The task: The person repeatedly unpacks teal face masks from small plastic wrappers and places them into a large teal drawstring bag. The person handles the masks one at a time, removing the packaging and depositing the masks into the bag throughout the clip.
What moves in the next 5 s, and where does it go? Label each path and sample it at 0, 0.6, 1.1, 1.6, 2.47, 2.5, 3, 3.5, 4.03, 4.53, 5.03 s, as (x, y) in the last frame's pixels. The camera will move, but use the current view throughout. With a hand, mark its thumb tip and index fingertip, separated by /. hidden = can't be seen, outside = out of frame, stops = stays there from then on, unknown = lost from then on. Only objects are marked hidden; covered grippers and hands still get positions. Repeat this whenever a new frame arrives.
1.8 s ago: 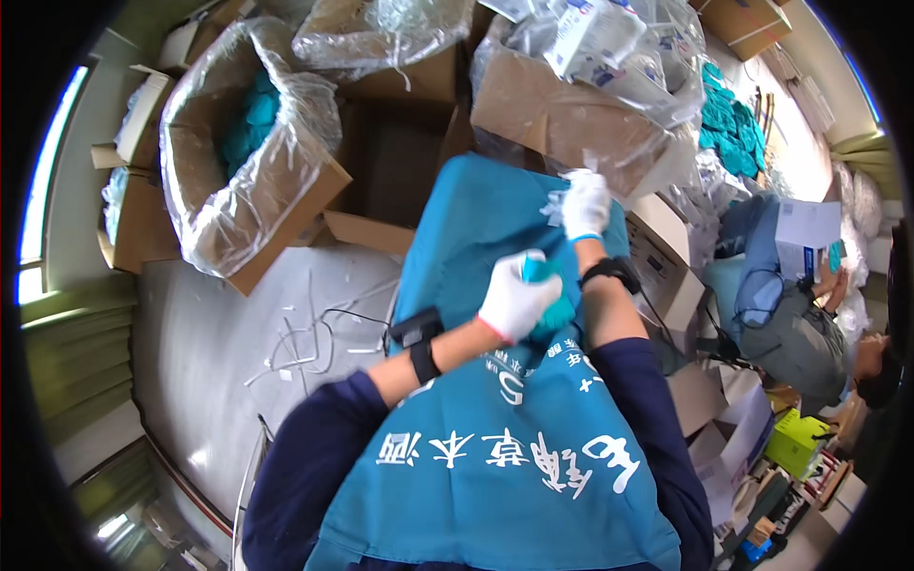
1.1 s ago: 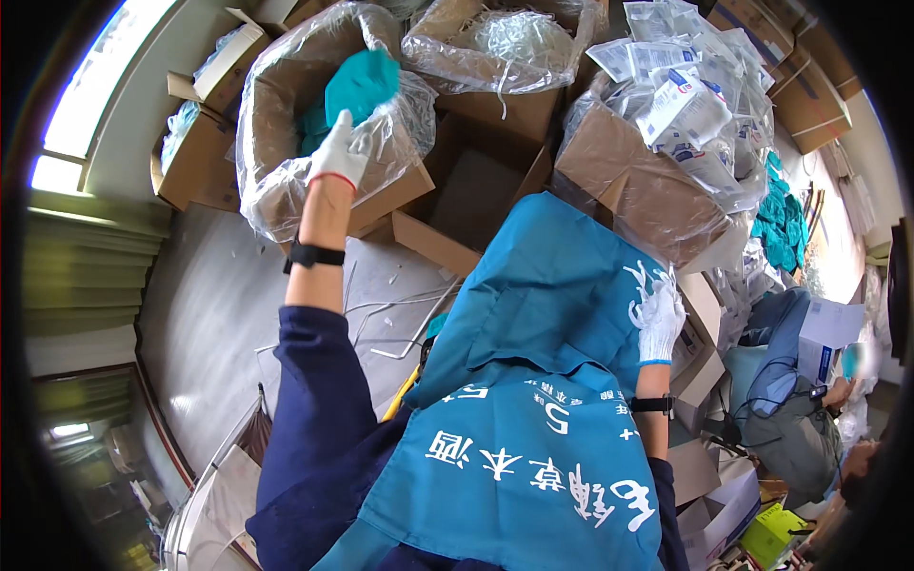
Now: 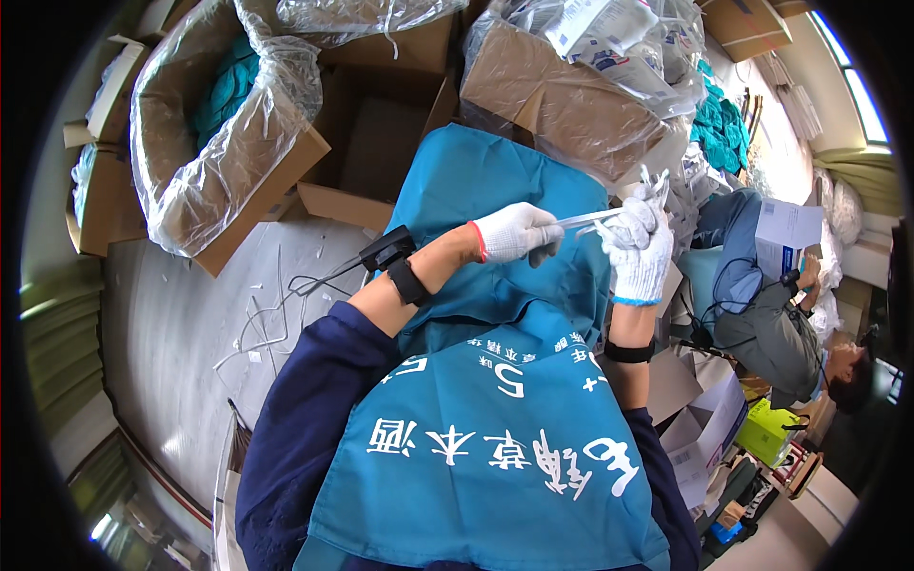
bunch of white ear straps: (617, 217) (546, 316) (559, 374) (667, 244) (602, 255) (586, 269) (584, 375) (630, 290) (555, 212) (389, 70) hidden
left hand: (563, 234)/(551, 255) (519, 333)/(511, 326) (480, 383)/(461, 369) (532, 174)/(548, 188) (580, 281)/(562, 290) (575, 286)/(562, 292) (519, 364)/(490, 357) (350, 125)/(367, 136) (551, 239)/(548, 208) (395, 73)/(408, 73) (424, 76)/(422, 88)
right hand: (651, 193)/(648, 191) (531, 333)/(555, 338) (569, 407)/(570, 398) (705, 198)/(709, 248) (611, 253)/(600, 264) (592, 279)/(585, 280) (579, 398)/(568, 389) (620, 290)/(614, 302) (558, 211)/(537, 202) (587, 250)/(557, 248) (612, 275)/(597, 268)

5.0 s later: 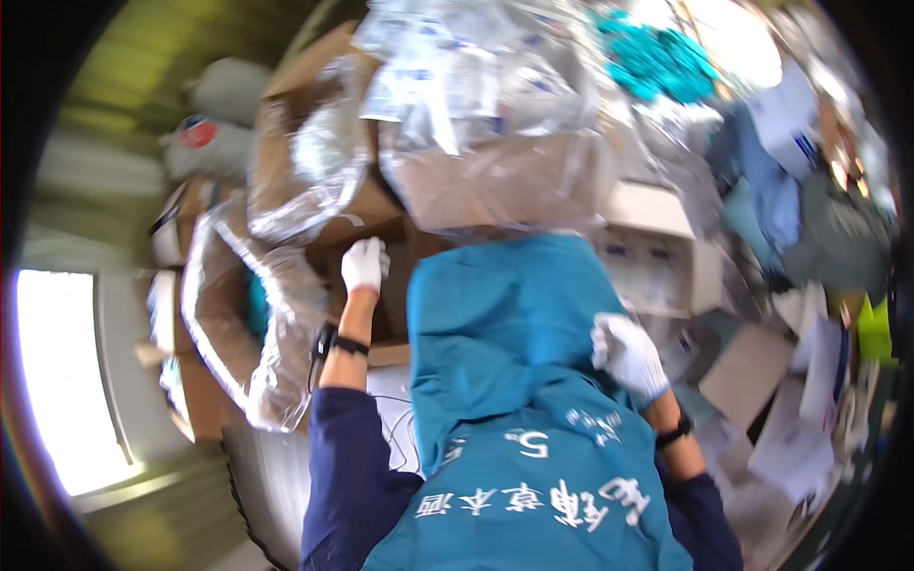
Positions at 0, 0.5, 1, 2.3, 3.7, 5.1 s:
white plastic mask wrappers: hidden (655, 272) (641, 255) (507, 358) (488, 382) (482, 353)
left hand: (377, 239)/(383, 249) (431, 283)/(427, 289) (430, 280)/(426, 287) (508, 330)/(503, 328) (454, 371)/(470, 368) (397, 353)/(411, 339)
right hand: (615, 321)/(599, 321) (638, 259)/(644, 246) (629, 252)/(638, 242) (554, 316)/(561, 287) (528, 280)/(517, 287) (504, 305)/(494, 311)

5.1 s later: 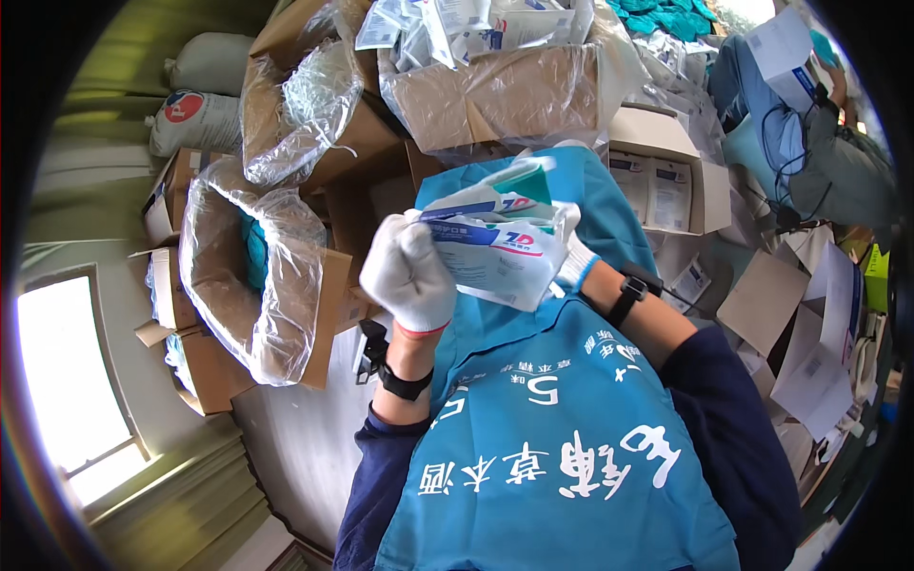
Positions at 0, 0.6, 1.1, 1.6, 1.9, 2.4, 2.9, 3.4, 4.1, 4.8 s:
white plastic mask wrappers: (500, 250) (494, 229) (501, 231) (514, 229) (529, 233) (430, 2) hidden hidden hidden hidden
teal face mask: (523, 186) (478, 184) (373, 194) (422, 256) (449, 289) (442, 308) (442, 284) (436, 277) (435, 266) (457, 195)
teal face mask: hidden (491, 225) (498, 244) (485, 249) (468, 231) (444, 240) (450, 219) (441, 201) (441, 188) (466, 176)
left hand: (411, 223)/(425, 217) (374, 209)/(423, 201) (312, 189)/(330, 179) (478, 255)/(477, 232) (450, 238)/(454, 214) (430, 252)/(432, 235) (431, 238)/(435, 225) (422, 221)/(424, 205) (353, 221)/(391, 247) (450, 189)/(445, 178)
right hand: (518, 214)/(507, 220) (545, 250)/(539, 216) (564, 248)/(551, 232) (558, 237)/(546, 223) (560, 239)/(545, 224) (499, 1)/outside (468, 62)/(495, 59) (485, 7)/(477, 10) (491, 201)/(472, 181) (494, 214)/(487, 221)

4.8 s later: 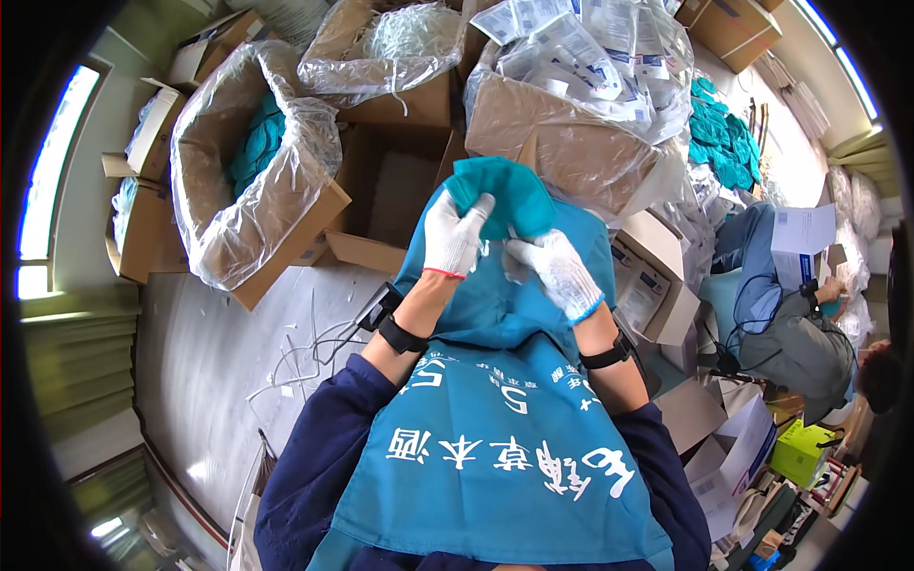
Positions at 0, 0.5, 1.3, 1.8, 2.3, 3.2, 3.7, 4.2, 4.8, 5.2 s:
teal face mask: (493, 204) (495, 199) (486, 242) (503, 200) (459, 197) (425, 276) (233, 142) hidden hidden hidden
teal face mask: (510, 193) (508, 189) (489, 237) (507, 196) (462, 195) (428, 273) (235, 139) hidden hidden hidden
bunch of white ear straps: hidden (527, 215) (564, 186) (492, 268) (487, 267) (547, 215) (575, 254) (595, 256) (585, 247) (546, 284)
left hand: (490, 196)/(488, 184) (510, 200)/(518, 213) (454, 227)/(476, 222) (438, 220)/(475, 230) (438, 176)/(447, 178) (429, 267)/(431, 260) (233, 164)/(243, 167) (526, 260)/(537, 230) (555, 265)/(552, 264) (526, 285)/(526, 281)
right hand: (516, 237)/(504, 239) (549, 175)/(544, 176) (580, 156)/(564, 136) (523, 215)/(523, 209) (491, 229)/(490, 253) (560, 179)/(555, 189) (597, 229)/(586, 233) (631, 221)/(618, 227) (618, 217)/(604, 214) (548, 278)/(551, 287)

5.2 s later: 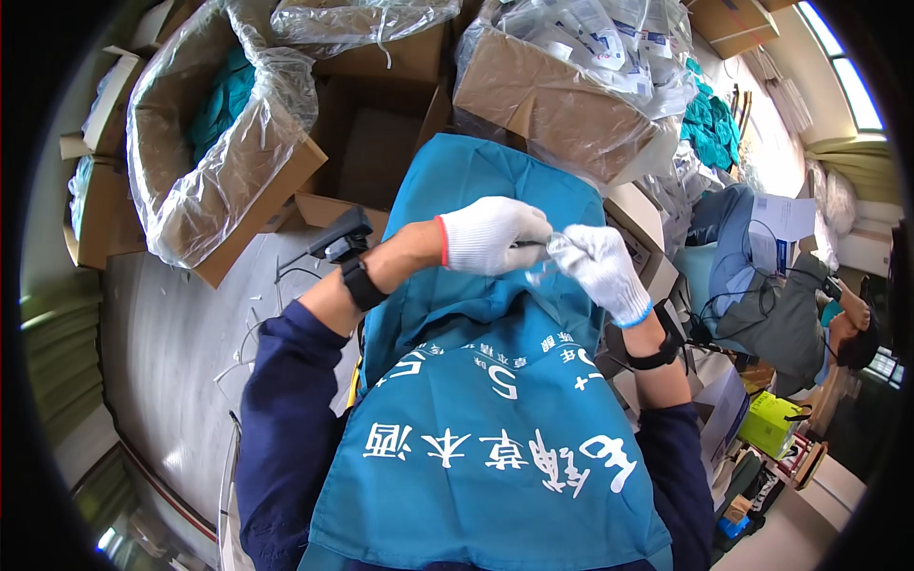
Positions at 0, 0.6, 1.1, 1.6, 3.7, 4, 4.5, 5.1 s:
bunch of white ear straps: (556, 254) (625, 262) (609, 263) (590, 227) (657, 257) (621, 252) (610, 242) (617, 314)
left hand: (535, 255)/(534, 250) (570, 217)/(579, 227) (572, 287)/(575, 292) (578, 244)/(555, 271) (512, 203)/(525, 214) (594, 230)/(598, 266) (581, 267)/(555, 293) (417, 221)/(410, 239)
right hand: (557, 248)/(559, 258) (660, 222)/(645, 219) (644, 214)/(630, 207) (585, 230)/(575, 228) (681, 209)/(676, 240) (667, 182)/(668, 213) (612, 224)/(611, 239) (613, 319)/(614, 327)

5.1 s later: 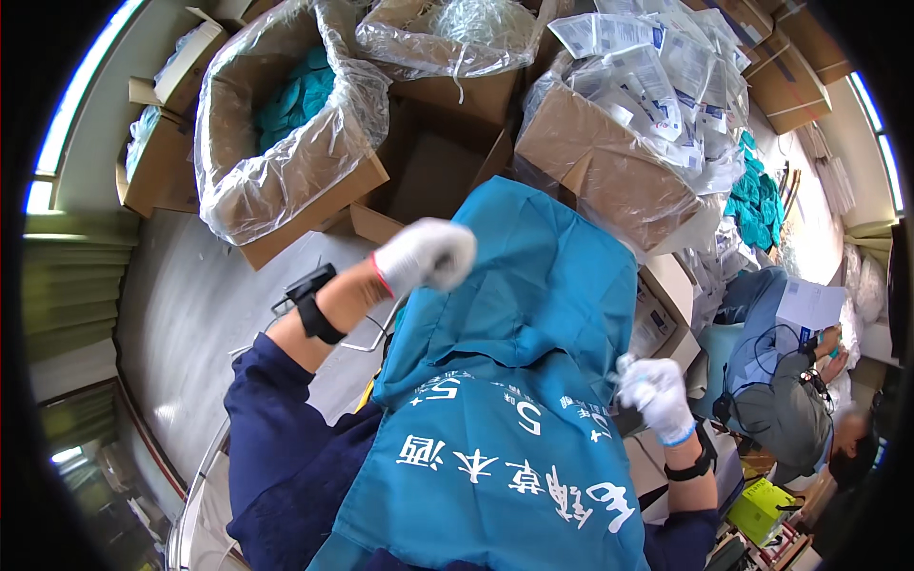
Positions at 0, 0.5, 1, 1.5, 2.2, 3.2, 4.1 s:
bunch of white ear straps: (628, 378) (601, 301) (559, 258) (491, 84) hidden hidden hidden
packaged face masks: hidden hidden hidden hidden (662, 330) (666, 335) (541, 314)
left hand: (461, 258)/(451, 273) (494, 194)/(484, 176) (557, 267)/(559, 267) (501, 87)/(496, 85) (511, 208)/(499, 210) (510, 203)/(500, 205) (563, 301)/(567, 288)
right hand: (623, 382)/(623, 391) (615, 291)/(611, 290) (597, 276)/(567, 255) (608, 334)/(588, 329) (644, 331)/(646, 335) (666, 337)/(669, 338) (603, 291)/(609, 277)

